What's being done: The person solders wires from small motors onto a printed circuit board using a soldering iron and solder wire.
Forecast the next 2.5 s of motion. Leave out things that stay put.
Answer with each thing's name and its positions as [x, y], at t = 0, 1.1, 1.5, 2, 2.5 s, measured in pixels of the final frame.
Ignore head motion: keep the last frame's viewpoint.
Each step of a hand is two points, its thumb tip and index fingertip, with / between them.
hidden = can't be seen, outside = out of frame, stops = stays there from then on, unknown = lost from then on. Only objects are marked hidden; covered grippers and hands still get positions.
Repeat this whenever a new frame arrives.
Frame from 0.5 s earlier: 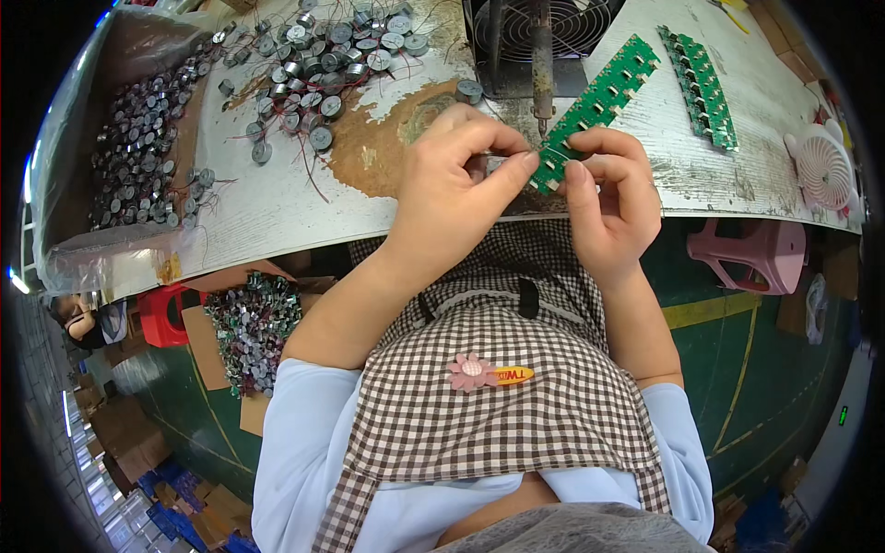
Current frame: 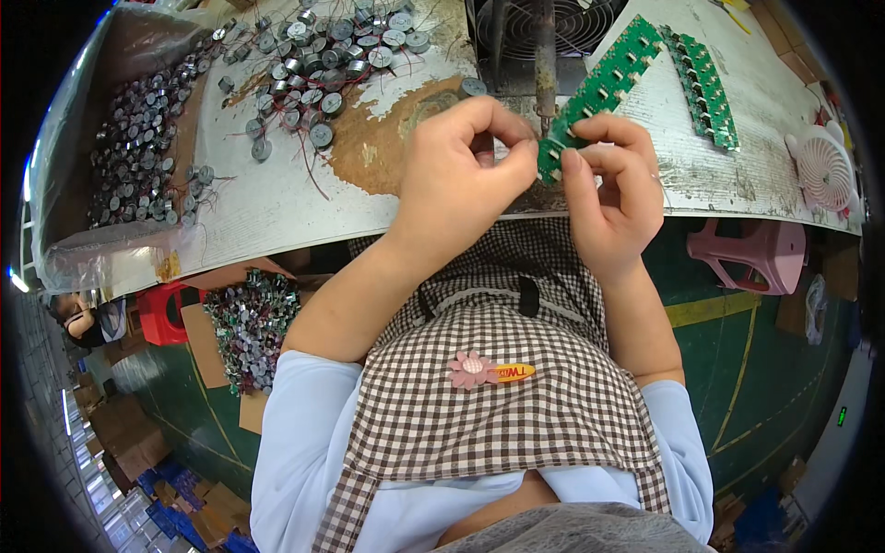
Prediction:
long green circuit board strip: [600, 95] [588, 119] [581, 137] stops
small round silver motor with wires: hidden [507, 172] [445, 120] stops
left hand: [529, 147]/[522, 143] [526, 162]/[518, 157] [383, 45]/[373, 24] [375, 32]/[362, 12] outside
right hand: [565, 155]/[579, 156] [564, 171]/[578, 170] [605, 152]/[602, 154] [598, 157]/[596, 164] [595, 156]/[594, 160]

